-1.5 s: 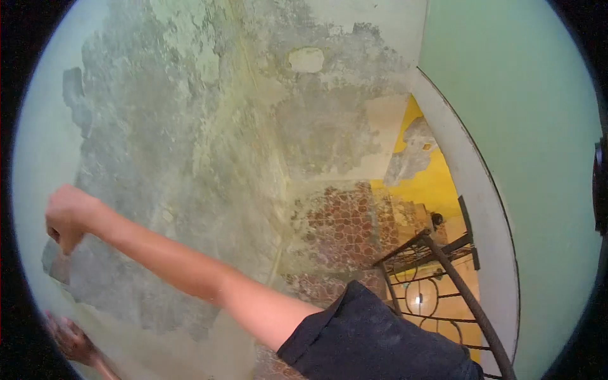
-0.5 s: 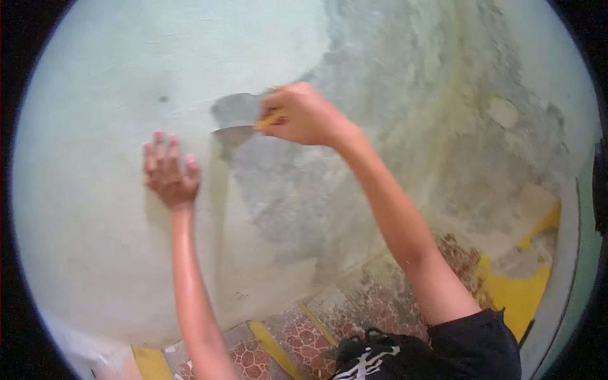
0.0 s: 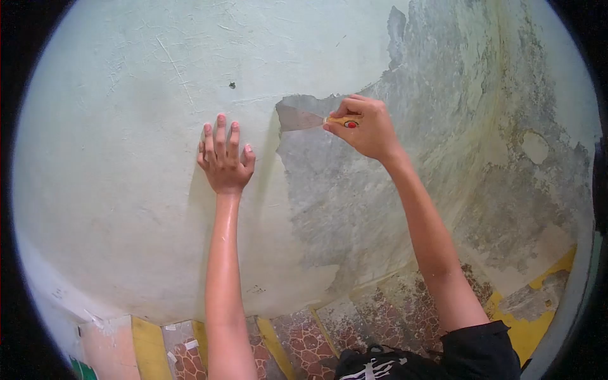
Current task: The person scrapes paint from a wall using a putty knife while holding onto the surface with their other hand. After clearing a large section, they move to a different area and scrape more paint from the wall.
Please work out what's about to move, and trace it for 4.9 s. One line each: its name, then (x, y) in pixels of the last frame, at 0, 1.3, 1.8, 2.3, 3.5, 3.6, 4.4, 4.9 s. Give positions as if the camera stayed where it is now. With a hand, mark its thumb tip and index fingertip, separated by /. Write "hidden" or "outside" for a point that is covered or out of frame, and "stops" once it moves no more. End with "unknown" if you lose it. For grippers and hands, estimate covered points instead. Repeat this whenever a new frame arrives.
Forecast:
putty knife with yellow handle: (315, 120) (306, 266) (337, 260) (345, 153) (319, 122) (311, 126) (320, 129) (282, 166)
left hand: (244, 145)/(235, 122) (308, 243)/(310, 230) (317, 269)/(316, 263) (215, 154)/(205, 122) (206, 149)/(194, 121) stops
right hand: (331, 125)/(339, 120) (327, 263)/(327, 250) (351, 259)/(354, 248) (361, 157)/(371, 152) (329, 127)/(342, 123) (326, 129)/(339, 124) (326, 134)/(339, 129) (299, 164)/(312, 159)

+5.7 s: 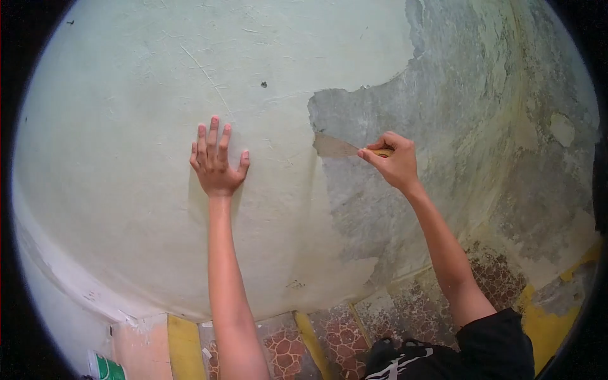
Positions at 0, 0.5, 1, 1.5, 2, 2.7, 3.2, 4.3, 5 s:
putty knife with yellow handle: (349, 149) (346, 154) (344, 146) (354, 144) (343, 144) (348, 137) (356, 140) (339, 129) (347, 120)
right hand: (361, 153)/(375, 154) (357, 158)/(369, 156) (355, 151)/(369, 151) (360, 148)/(374, 149) (356, 146)/(373, 146) (355, 141)/(368, 142) (363, 145)/(376, 142) (351, 132)/(367, 131) (358, 124)/(368, 130)

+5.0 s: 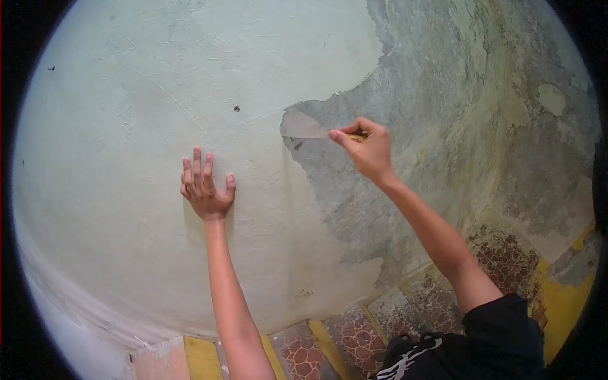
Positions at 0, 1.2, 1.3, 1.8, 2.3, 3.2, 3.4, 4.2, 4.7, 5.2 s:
putty knife with yellow handle: (320, 131) (318, 129) (320, 133) (317, 134) (314, 143) (320, 132) (315, 127) (312, 130) (312, 128) (319, 129)
right hand: (331, 133)/(342, 138) (334, 134)/(341, 141) (335, 137)/(342, 145) (330, 139)/(335, 146) (328, 162)/(330, 151) (327, 170)/(325, 139) (326, 169)/(324, 137) (322, 173)/(320, 137) (321, 170)/(320, 136) (335, 162)/(325, 133)

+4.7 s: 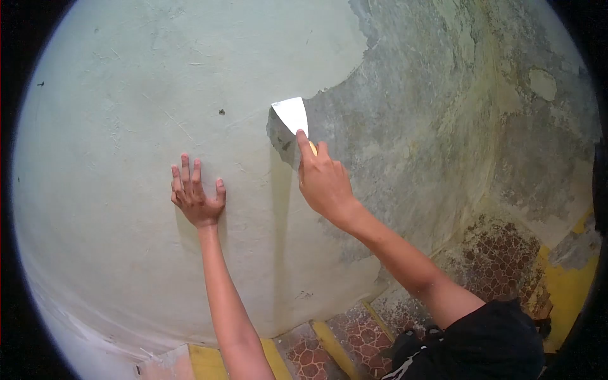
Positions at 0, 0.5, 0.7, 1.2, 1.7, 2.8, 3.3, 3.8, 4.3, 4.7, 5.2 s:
putty knife with yellow handle: (298, 126) (306, 127) (307, 121) (300, 125) (298, 123) (289, 125) (293, 118) (294, 124) (304, 124) (312, 124) (294, 127)
right hand: (310, 169)/(306, 134) (324, 159)/(312, 131) (329, 141)/(318, 125) (321, 132)/(309, 128) (323, 131)/(309, 126) (314, 130)/(299, 127) (319, 122)/(304, 120) (327, 119)/(305, 114) (329, 136)/(310, 117) (342, 126)/(322, 113) (314, 130)/(307, 122)

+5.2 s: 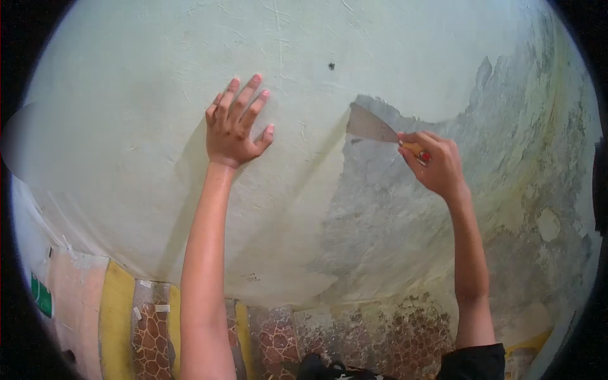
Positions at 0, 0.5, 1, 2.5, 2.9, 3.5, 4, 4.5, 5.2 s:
putty knife with yellow handle: (389, 134) (383, 133) (394, 128) (367, 352) (421, 292) (389, 136) (387, 131) (393, 139) (390, 138)
left hand: (268, 124)/(268, 95) (268, 121)/(267, 93) (265, 120)/(267, 92) (393, 351)/(396, 337) (351, 296)/(353, 276) (303, 85)/(302, 45) (300, 86)/(301, 47) unknown
right hand: (405, 149)/(403, 139) (399, 147)/(399, 137) (407, 143)/(407, 133) (378, 370)/(383, 358) (423, 310)/(428, 302) (402, 146)/(405, 147) (400, 141)/(406, 146) (401, 145)/(404, 150) (398, 146)/(401, 150)

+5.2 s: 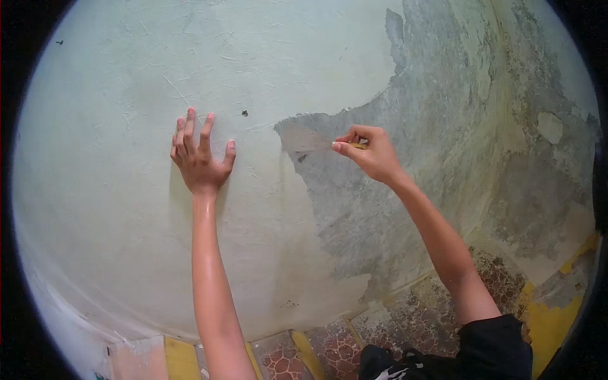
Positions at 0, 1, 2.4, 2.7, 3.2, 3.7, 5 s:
putty knife with yellow handle: (322, 143) (319, 144) (337, 135) (315, 135) (316, 132) (310, 124) (306, 120)
left hand: (227, 141)/(212, 113) (219, 142)/(207, 117) (225, 161)/(211, 130) (222, 160)/(209, 132) stops
right hand: (331, 147)/(339, 148) (327, 145)/(340, 149) (350, 136)/(357, 134) (331, 134)/(337, 130) (327, 133)/(335, 129) (323, 122)/(332, 117) (318, 117)/(328, 112)

